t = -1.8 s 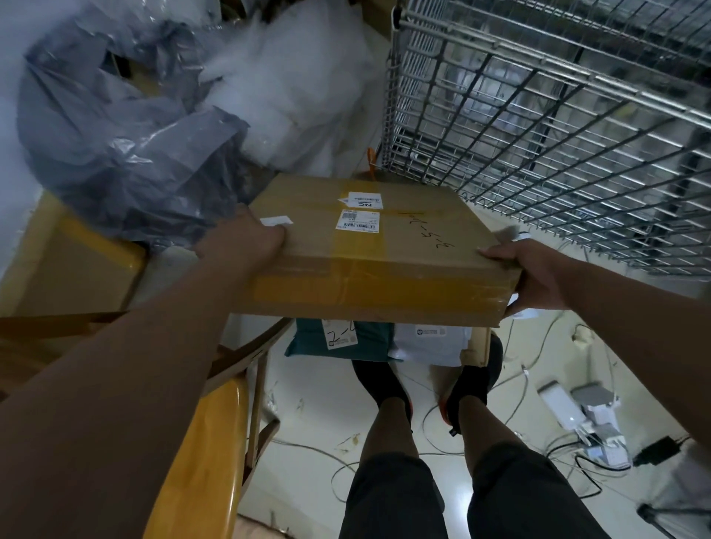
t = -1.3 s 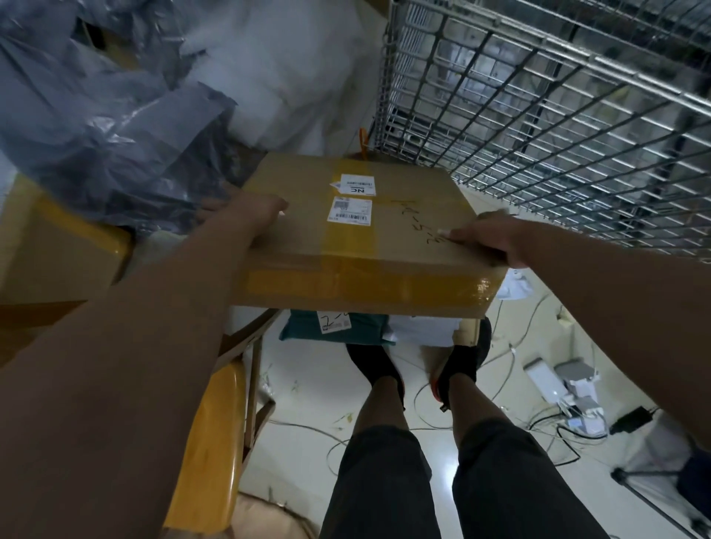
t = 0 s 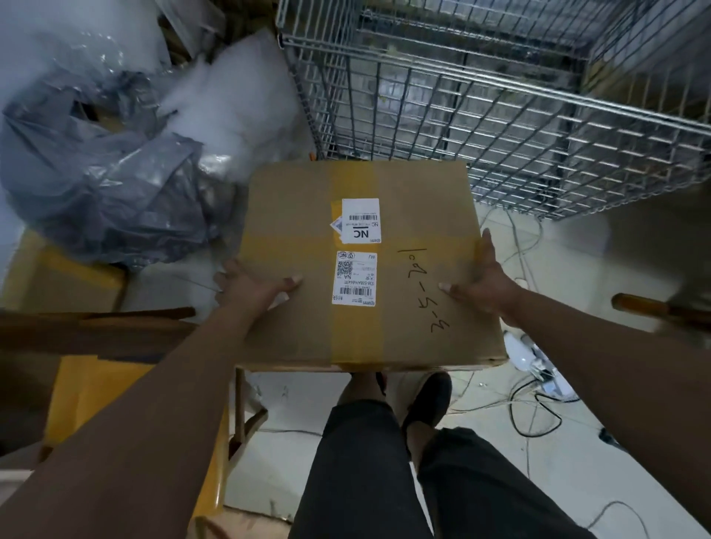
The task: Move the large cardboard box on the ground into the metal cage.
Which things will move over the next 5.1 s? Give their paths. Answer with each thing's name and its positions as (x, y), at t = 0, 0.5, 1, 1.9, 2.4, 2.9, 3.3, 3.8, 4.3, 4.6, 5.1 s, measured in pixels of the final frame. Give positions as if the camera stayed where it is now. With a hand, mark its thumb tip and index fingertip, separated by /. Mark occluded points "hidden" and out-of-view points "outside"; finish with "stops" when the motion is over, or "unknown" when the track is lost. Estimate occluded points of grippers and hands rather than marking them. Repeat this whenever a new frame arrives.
large cardboard box with yellow tape: (361, 261) (408, 288) (439, 239) outside outside outside outside (535, 53) (522, 97) (517, 107) (512, 116)
left hand: (301, 276)/(235, 263) (331, 326)/(237, 291) (349, 287)/(250, 187) outside outside outside outside (501, 59)/(484, 8) (493, 105)/(479, 64) (487, 117)/(476, 75) (477, 133)/(474, 85)
right hand: (437, 286)/(489, 229) (519, 355)/(564, 261) (574, 331)/(657, 211) outside outside outside (691, 8)/outside (598, 96)/(636, 31) (582, 136)/(608, 81) (576, 144)/(599, 92) (566, 155)/(590, 100)

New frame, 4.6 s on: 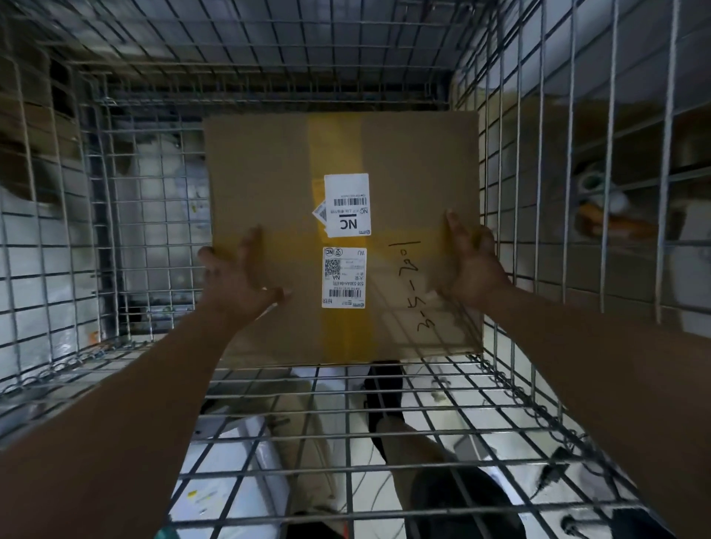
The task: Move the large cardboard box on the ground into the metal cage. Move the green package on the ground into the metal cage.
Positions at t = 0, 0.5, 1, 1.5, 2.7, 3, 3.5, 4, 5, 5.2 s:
large cardboard box with yellow tape: (345, 239) (348, 242) (351, 243) (366, 201) stops
left hand: (290, 293)/(256, 227) (293, 301)/(266, 231) (280, 299)/(263, 240) (148, 307)/(137, 229) unknown
right hand: (436, 294)/(453, 211) (431, 295)/(445, 214) (415, 271)/(416, 214) (229, 295)/(236, 204) unknown

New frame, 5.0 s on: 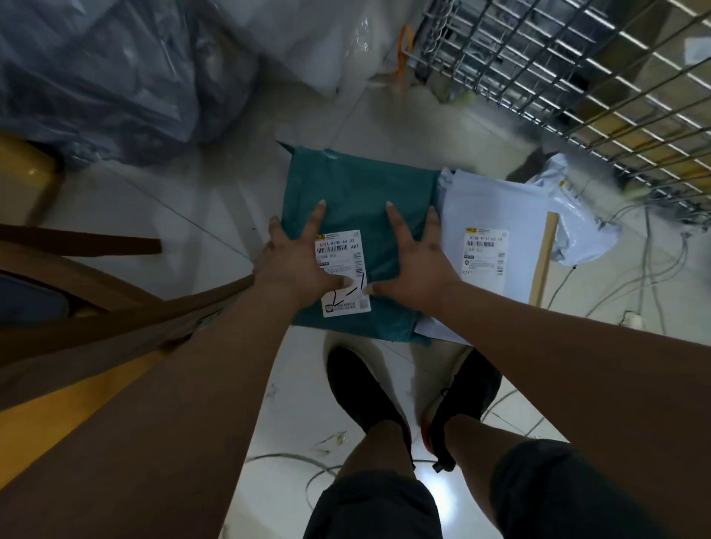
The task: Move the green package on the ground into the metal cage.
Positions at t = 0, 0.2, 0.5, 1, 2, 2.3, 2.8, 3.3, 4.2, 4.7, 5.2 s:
green package with handwritten label: (358, 242) (358, 242) (355, 242) (349, 228) hidden hidden hidden hidden outside outside outside
left hand: (352, 284)/(319, 200) (350, 290)/(323, 203) (347, 280)/(317, 198) (341, 269)/(308, 176) unknown
right hand: (362, 289)/(392, 201) (358, 297)/(389, 203) (357, 290)/(382, 197) (351, 281)/(386, 175) unknown

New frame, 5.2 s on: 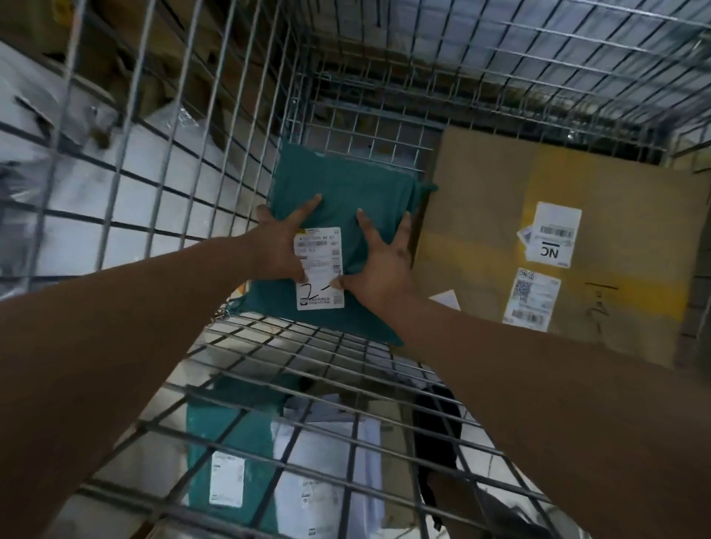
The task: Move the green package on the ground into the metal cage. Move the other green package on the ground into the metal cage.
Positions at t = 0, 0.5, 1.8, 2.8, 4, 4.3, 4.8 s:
green package with handwritten label: (333, 242) (342, 249) (342, 256) stops
left hand: (305, 284)/(311, 197) (317, 291)/(329, 213) (300, 263)/(324, 193) unknown
right hand: (334, 282)/(364, 209) (343, 285)/(370, 222) (320, 289)/(341, 217) unknown

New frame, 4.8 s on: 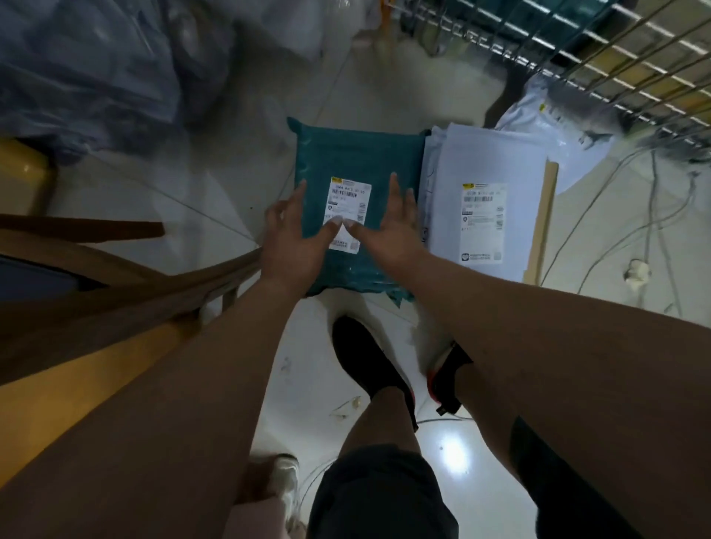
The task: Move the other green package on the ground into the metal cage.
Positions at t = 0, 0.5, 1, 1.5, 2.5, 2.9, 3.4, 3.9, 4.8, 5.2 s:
green package with printed label: (355, 211) (359, 210) (344, 213) (323, 196) hidden hidden hidden hidden hidden hidden
left hand: (339, 217)/(301, 183) (349, 204)/(301, 174) (334, 208)/(285, 197) (322, 205)/(253, 188) unknown
right hand: (346, 219)/(396, 176) (351, 207)/(405, 171) (348, 225)/(411, 176) (335, 207)/(401, 148) unknown

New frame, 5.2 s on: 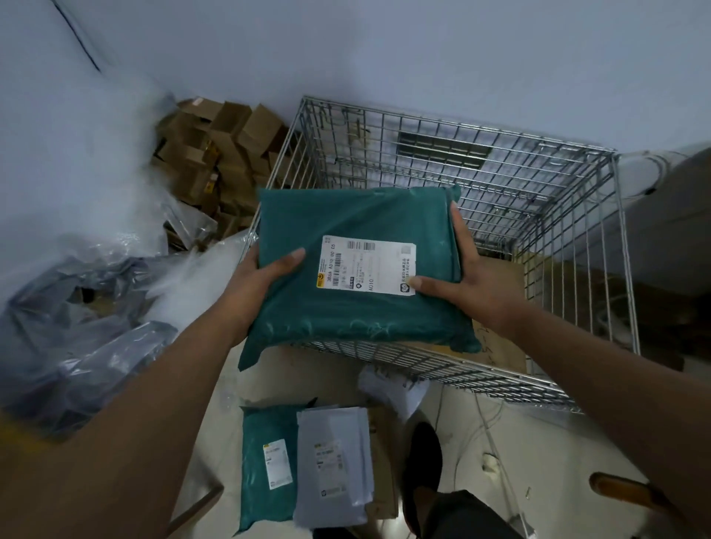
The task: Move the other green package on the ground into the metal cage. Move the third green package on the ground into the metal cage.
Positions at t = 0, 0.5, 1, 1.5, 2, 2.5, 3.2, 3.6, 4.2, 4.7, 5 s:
green package with printed label: (358, 269) (368, 209) (388, 179) (372, 206) (357, 224) (358, 235) (357, 241) stops
left hand: (304, 252)/(290, 240) (338, 188)/(300, 154) (376, 170)/(342, 142) (352, 203)/(330, 177) (352, 223)/(320, 201) (347, 234)/(325, 208) (358, 244)/(347, 222) (355, 243)/(346, 219) (340, 262)/(334, 235) (286, 352)/(281, 327) (273, 453)/(264, 424)
right hand: (413, 283)/(452, 206) (405, 216)/(439, 167) (414, 178)/(440, 149) (389, 207)/(412, 180) (371, 229)/(393, 199) (372, 236)/(392, 211) (378, 249)/(387, 223) (372, 243)/(375, 218) (354, 261)/(365, 229) (320, 354)/(321, 327) (302, 436)/(301, 406)

